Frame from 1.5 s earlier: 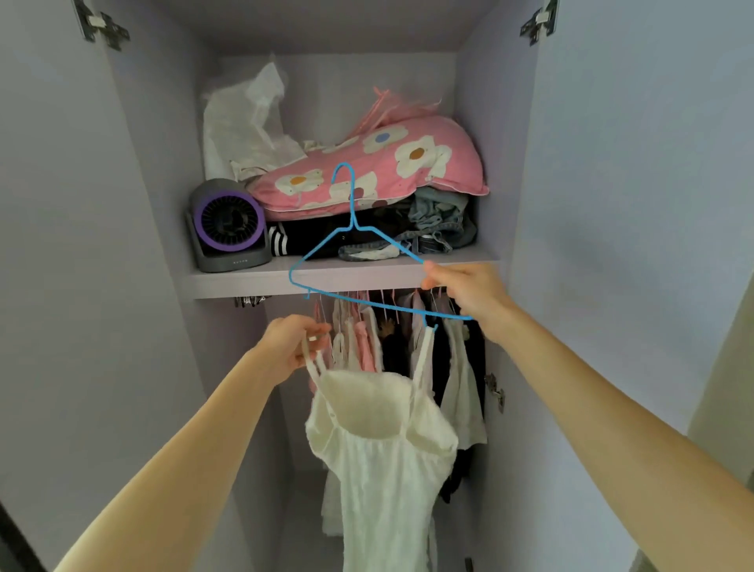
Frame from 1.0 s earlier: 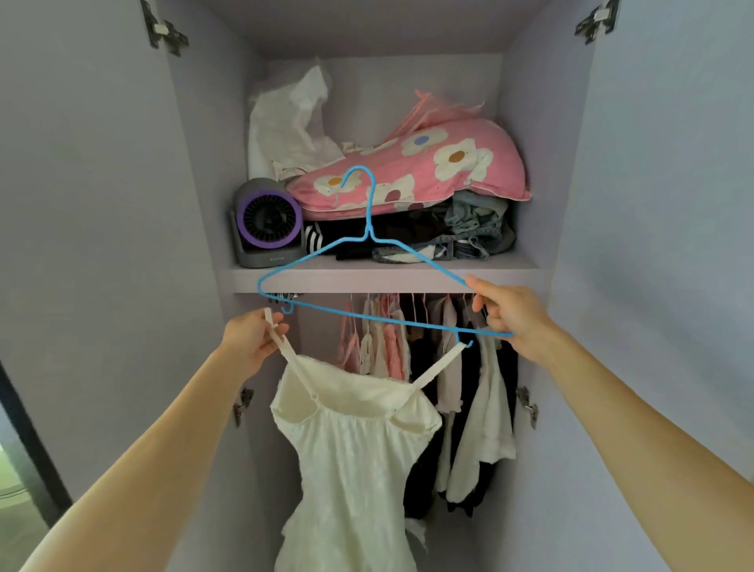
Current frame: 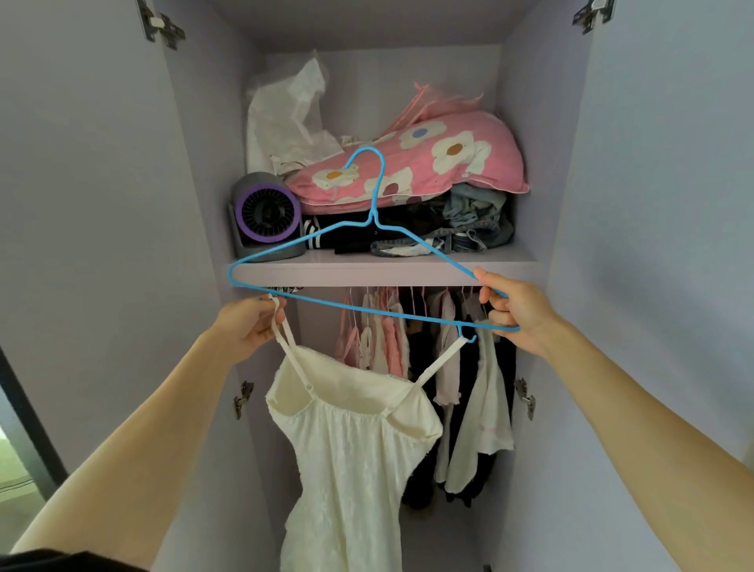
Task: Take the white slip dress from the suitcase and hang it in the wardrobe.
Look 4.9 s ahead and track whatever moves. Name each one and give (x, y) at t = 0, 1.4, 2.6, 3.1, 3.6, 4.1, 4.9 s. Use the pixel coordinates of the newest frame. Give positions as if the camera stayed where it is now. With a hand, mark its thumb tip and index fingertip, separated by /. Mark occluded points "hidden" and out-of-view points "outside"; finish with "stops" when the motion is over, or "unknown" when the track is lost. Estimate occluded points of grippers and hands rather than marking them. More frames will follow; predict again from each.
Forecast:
blue clothes hanger: (373, 262) (368, 196) (501, 144) (425, 335) (389, 384) (370, 359) (365, 248)
white slip dress: (349, 472) (343, 441) (368, 388) (302, 445) (270, 435) (255, 448) (289, 452)
left hand: (278, 306)/(282, 303) (350, 398)/(296, 349) (354, 362)/(339, 367) (306, 397)/(303, 381) (260, 364)/(268, 343) (241, 392)/(254, 379) (272, 401)/(283, 396)
right hand: (475, 269)/(487, 299) (481, 216)/(498, 247) (627, 205)/(645, 248) (521, 325)/(555, 351) (436, 370)/(449, 401) (418, 357)/(428, 386) (436, 271)/(450, 296)

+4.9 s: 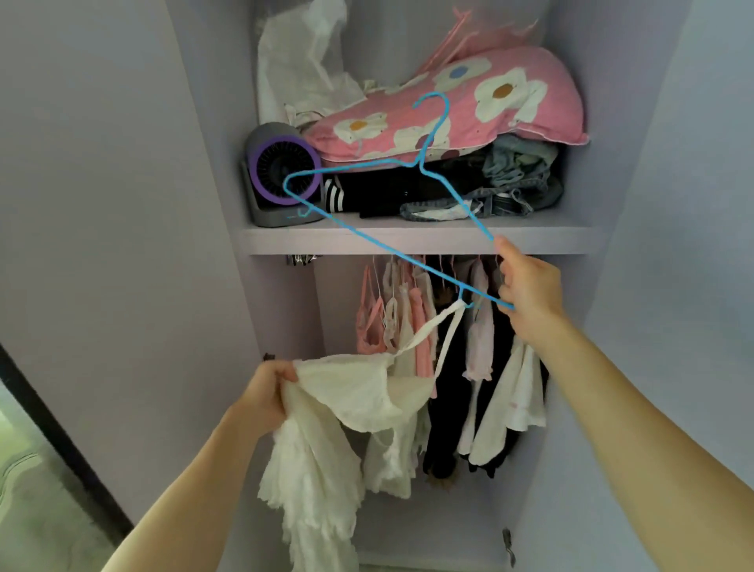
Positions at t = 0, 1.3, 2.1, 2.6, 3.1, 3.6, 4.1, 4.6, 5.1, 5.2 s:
blue clothes hanger: (406, 210) (477, 228) (482, 227) (487, 232) (484, 245) (460, 259) (461, 271) (472, 255) (510, 124) (511, 106)
white slip dress: (324, 442) (437, 506) (450, 513) (464, 527) (456, 522) (437, 498) (422, 482) (436, 490) (425, 408) (428, 399)
left hand: (301, 382)/(312, 377) (384, 396)/(369, 396) (363, 418)/(378, 399) (355, 424)/(373, 407) (351, 380)/(366, 373) (333, 298)/(307, 330) (335, 284)/(336, 294) (332, 300)/(344, 298) (399, 327)/(401, 338) (434, 339)/(405, 337)
right hand: (493, 238)/(510, 269) (574, 254)/(570, 286) (586, 255)/(571, 295) (587, 259)/(592, 299) (582, 269)/(588, 304) (578, 280)/(617, 317) (593, 290)/(642, 330) (615, 277)/(658, 320) (645, 180)/(671, 228) (648, 159)/(674, 209)

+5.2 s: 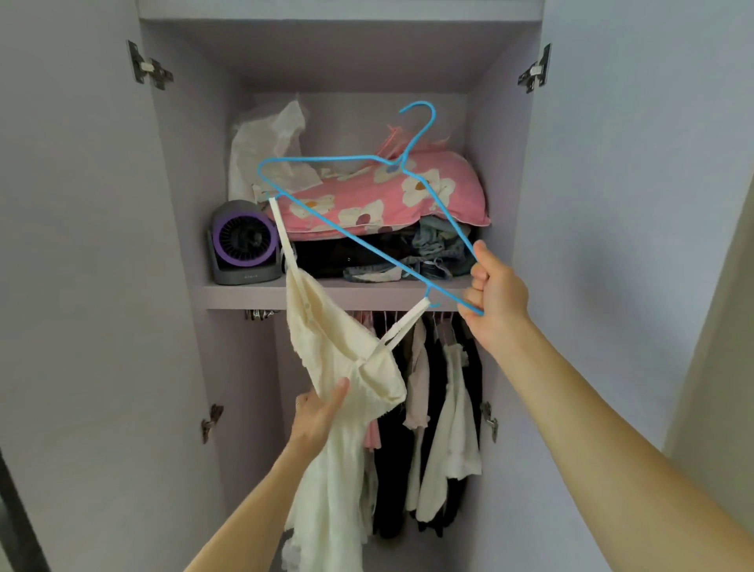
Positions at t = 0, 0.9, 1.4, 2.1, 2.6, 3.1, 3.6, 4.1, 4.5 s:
blue clothes hanger: (382, 209) (461, 99) (488, 210) (384, 357) (365, 387) (299, 377) (292, 355) (284, 358) (291, 343)
white slip dress: (335, 425) (365, 365) (324, 403) (281, 455) (286, 462) (254, 437) (257, 420) (261, 418) (261, 403)
left hand: (348, 376)/(334, 379) (351, 380)/(344, 390) (275, 365)/(264, 381) (237, 387)/(218, 393) (242, 389)/(231, 386) (242, 372)/(230, 369) (250, 369)/(242, 364) (255, 377)/(247, 371) (256, 356)/(250, 349)
right hand: (473, 244)/(485, 277) (557, 167)/(570, 205) (554, 254)/(549, 274) (449, 360)/(478, 393) (417, 391)/(437, 420) (342, 389)/(347, 412) (327, 365)/(324, 387) (314, 364)/(314, 386) (313, 348)/(309, 365)

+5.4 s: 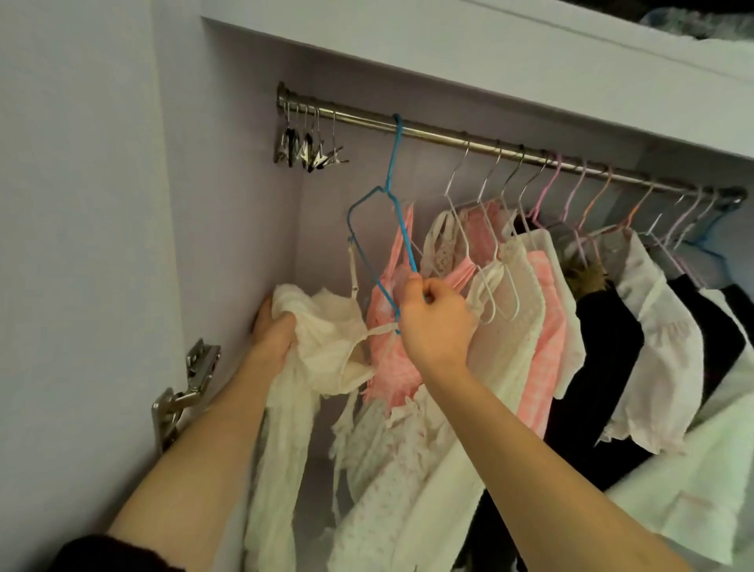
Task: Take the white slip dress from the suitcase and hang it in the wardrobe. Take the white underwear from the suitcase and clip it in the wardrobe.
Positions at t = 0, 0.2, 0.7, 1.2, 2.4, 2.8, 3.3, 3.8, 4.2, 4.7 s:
blue clothes hanger: (385, 233) (387, 233) (392, 224) (415, 238) stops
white slip dress: (300, 395) (303, 387) (326, 430) (348, 471) stops
left hand: (295, 313)/(282, 291) (302, 301)/(287, 279) (336, 361)/(320, 342) (450, 346)/(442, 331) unknown
right hand: (417, 271)/(408, 303) (416, 272)/(409, 305) (399, 315)/(381, 321) (648, 394)/(584, 362) unknown

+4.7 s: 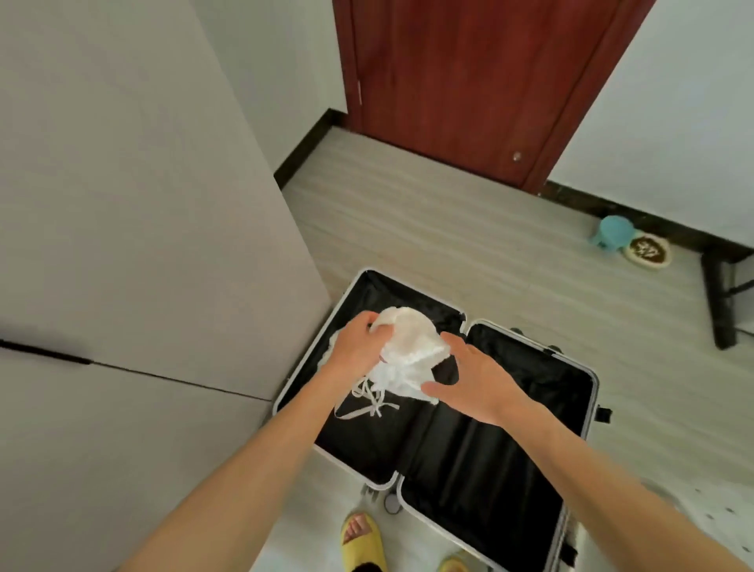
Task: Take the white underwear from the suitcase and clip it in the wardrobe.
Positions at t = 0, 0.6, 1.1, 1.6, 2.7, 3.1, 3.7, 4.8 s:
white bra with tie straps: (406, 350) (417, 550) hidden hidden hidden hidden hidden hidden

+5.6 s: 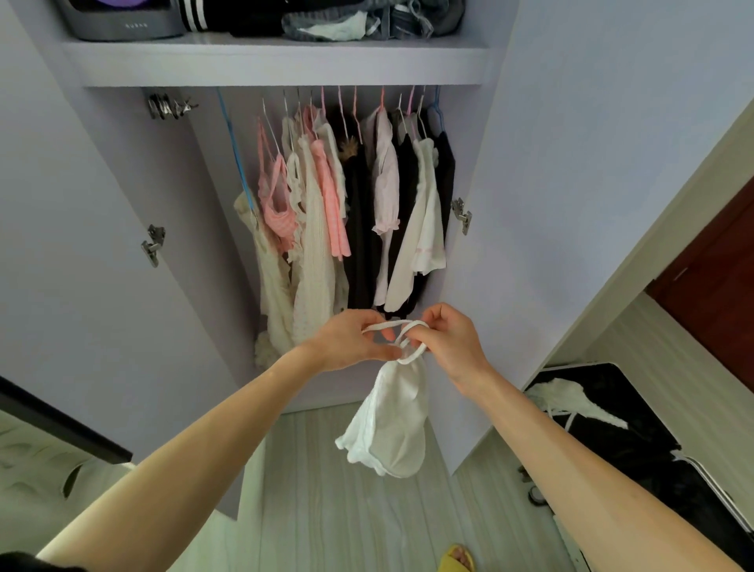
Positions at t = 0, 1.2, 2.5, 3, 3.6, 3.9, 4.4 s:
white bra with tie straps: (391, 419) (315, 294) (167, 233) (151, 241) (170, 233) (185, 238) (287, 334)
metal hook clip: (186, 107) hidden (189, 104) (195, 99) (196, 131) (238, 172) (288, 208)
left hand: (405, 353)/(394, 343) (235, 206)/(232, 209) (109, 141)/(86, 99) (111, 141)/(87, 97) (120, 148)/(99, 129) (157, 172)/(166, 187) (248, 269)/(258, 277)
right hand: (408, 332)/(422, 329) (281, 231)/(289, 223) (178, 114)/(199, 99) (190, 100)/(192, 98) (191, 124)/(186, 139) (229, 155)/(225, 165) (280, 192)/(278, 196)

